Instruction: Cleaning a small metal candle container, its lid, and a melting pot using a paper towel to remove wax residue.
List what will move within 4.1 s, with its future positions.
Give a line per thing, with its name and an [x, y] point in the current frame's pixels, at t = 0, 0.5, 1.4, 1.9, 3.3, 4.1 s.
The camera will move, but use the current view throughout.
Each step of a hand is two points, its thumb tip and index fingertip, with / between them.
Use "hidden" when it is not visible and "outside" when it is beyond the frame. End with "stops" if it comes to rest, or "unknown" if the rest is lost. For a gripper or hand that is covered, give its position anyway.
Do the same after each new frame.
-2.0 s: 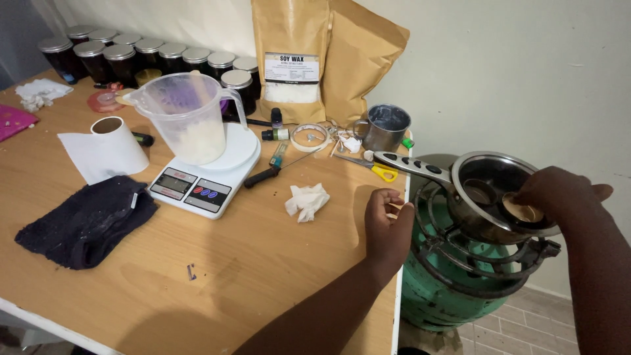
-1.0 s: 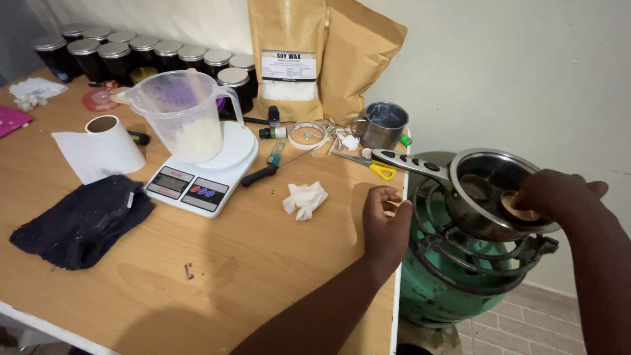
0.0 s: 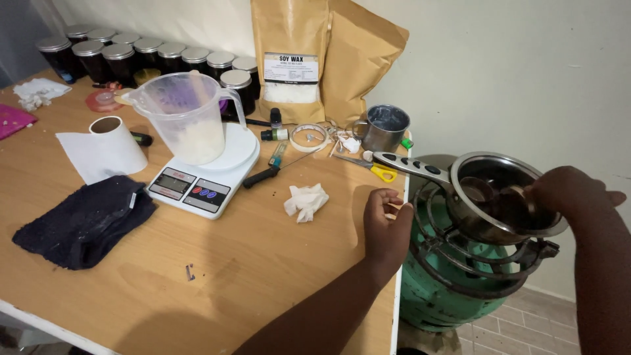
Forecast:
gold metal lid: [523, 203] [500, 172] [304, 195] [279, 187] [281, 182] [300, 181]
crumpled white paper towel: [307, 202] [307, 202] [307, 202] [291, 206] [273, 186] [284, 186]
left hand: [407, 206]/[399, 197] [443, 202]/[440, 194] [275, 179]/[276, 177] [292, 206]/[275, 190] [277, 188]/[274, 174] [269, 180]/[265, 167]
right hand: [521, 193]/[550, 195] [531, 162]/[518, 180] [330, 149]/[317, 138] [287, 160]/[286, 163] [295, 166]/[297, 157] [290, 199]/[299, 192]

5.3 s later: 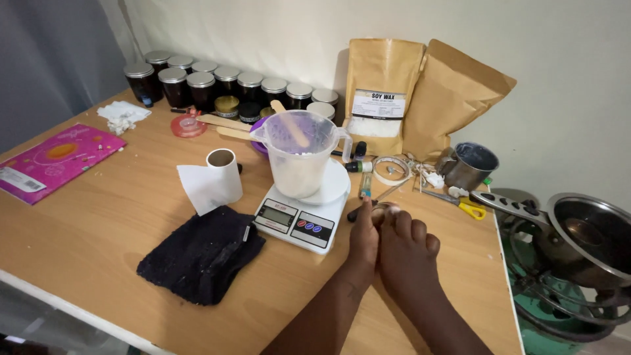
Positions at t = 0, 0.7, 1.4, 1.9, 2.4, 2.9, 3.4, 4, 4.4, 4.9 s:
gold metal lid: [385, 214] [380, 216] [373, 218] [368, 217] [375, 218] [378, 217] [375, 223] [371, 228] [377, 215] [384, 220]
crumpled white paper towel: [390, 211] [382, 220] [395, 235] [362, 206] [369, 199] [384, 196] [349, 222] [370, 215] [375, 217] [449, 209]
left hand: [365, 197]/[395, 209] [346, 196]/[395, 206] [336, 198]/[375, 196] [353, 195]/[382, 187] [367, 201]/[396, 197] [360, 195]/[400, 198] [328, 197]/[381, 189] [352, 193]/[375, 192] [360, 192]/[383, 192] [416, 236]/[399, 211]
right hand: [385, 248]/[388, 224] [382, 253]/[374, 222] [396, 223]/[394, 228] [368, 239]/[356, 215] [375, 234]/[363, 207] [386, 227]/[385, 197] [367, 254]/[343, 232] [369, 258]/[370, 229] [381, 234]/[378, 225] [447, 215]/[446, 211]

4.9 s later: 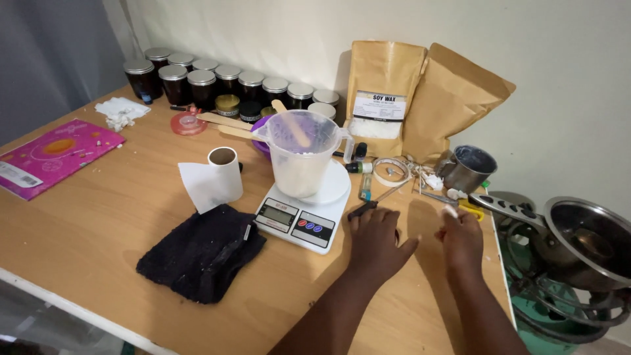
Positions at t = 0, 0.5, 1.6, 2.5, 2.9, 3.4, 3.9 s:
gold metal lid: [385, 222] [392, 229] [391, 230] [389, 230] [390, 229] [394, 236] [394, 236]
crumpled white paper towel: [450, 211] [424, 184] [415, 181] [414, 180] [412, 178] [403, 196] [255, 156]
small white tissue wad: [433, 181] hidden hidden hidden hidden [413, 174] [292, 153]
left hand: [417, 237]/[400, 212] [400, 217]/[399, 206] [397, 217]/[394, 204] [394, 217]/[392, 204] [395, 216]/[391, 203] [377, 185]/[367, 159] [268, 145]/[284, 149]
right hand: [448, 217]/[447, 213] [424, 184]/[442, 171] [416, 190]/[414, 190] [412, 186]/[418, 176] [419, 184]/[417, 173] [411, 190]/[410, 186] [262, 164]/[268, 144]

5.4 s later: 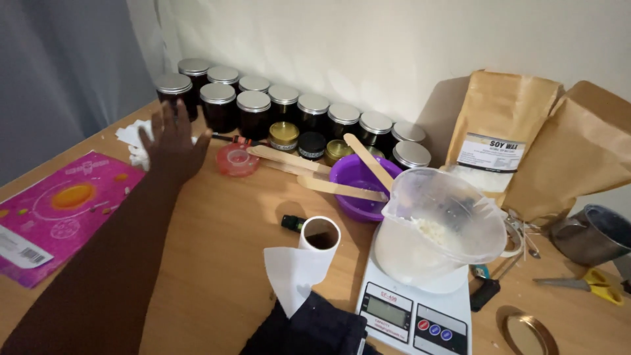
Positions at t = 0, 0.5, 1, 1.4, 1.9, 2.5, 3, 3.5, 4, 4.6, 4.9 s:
white paper roll: [315, 251] [315, 251] [328, 256] [459, 284] outside outside outside outside [584, 240] [592, 247] [592, 247]
white paper towel sheet: hidden hidden hidden hidden hidden [605, 353] outside outside outside outside outside
left hand: [210, 131]/[179, 102] [311, 283]/[313, 208] [325, 265]/[338, 253] [451, 302]/[441, 276] outside outside/[573, 348] outside/[595, 340] outside outside outside [574, 345]/[556, 348]

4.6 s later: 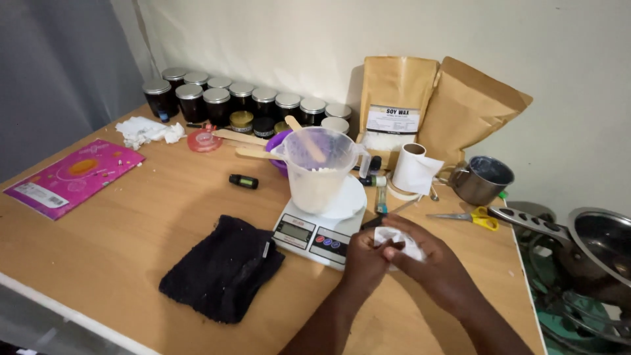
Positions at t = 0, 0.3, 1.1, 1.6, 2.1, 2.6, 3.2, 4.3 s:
gold metal lid: [406, 248] [406, 248] [417, 236] [414, 237] hidden hidden [430, 264] [431, 249]
white paper towel sheet: [399, 243] [447, 245] [452, 234] [429, 231] [416, 228] [416, 260] [418, 242] [413, 255]
left hand: [404, 241]/[392, 250] [390, 230]/[382, 235] [406, 239]/[403, 243] [409, 247]/[411, 239] [418, 255]/[428, 229] [417, 268]/[418, 270] [432, 285]/[438, 281] [403, 275]/[432, 271]
right hand: [387, 250]/[383, 222] [446, 249]/[446, 227] [461, 241]/[472, 216] [429, 242]/[430, 211] [413, 252]/[414, 217] [426, 242]/[410, 229] [442, 240]/[415, 240] [446, 229]/[419, 240]

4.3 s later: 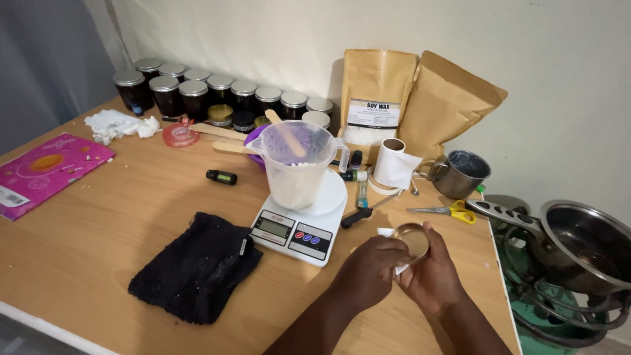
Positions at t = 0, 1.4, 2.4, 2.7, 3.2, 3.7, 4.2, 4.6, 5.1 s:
gold metal lid: [410, 242] [388, 231] [387, 255] [386, 262] [386, 262] [383, 254] [381, 248] [388, 240] [397, 229]
white paper towel sheet: [392, 248] [401, 259] [418, 249] [416, 229] [324, 255] [404, 212] [430, 227] [388, 213] [421, 243]
left hand: [383, 269]/[411, 263] [389, 269]/[391, 249] [371, 231]/[415, 252] [324, 211]/[372, 197] [341, 220]/[380, 205] [352, 214]/[411, 228] [373, 264]/[379, 275] [389, 237]/[393, 229] [371, 223]/[378, 214]
right hand: [425, 222]/[398, 234] [395, 239]/[388, 244] [429, 231]/[420, 253] [420, 240]/[423, 216] [332, 290]/[313, 281] [393, 251]/[405, 218] [430, 230]/[438, 230] [383, 252]/[375, 223] [397, 237]/[404, 235]

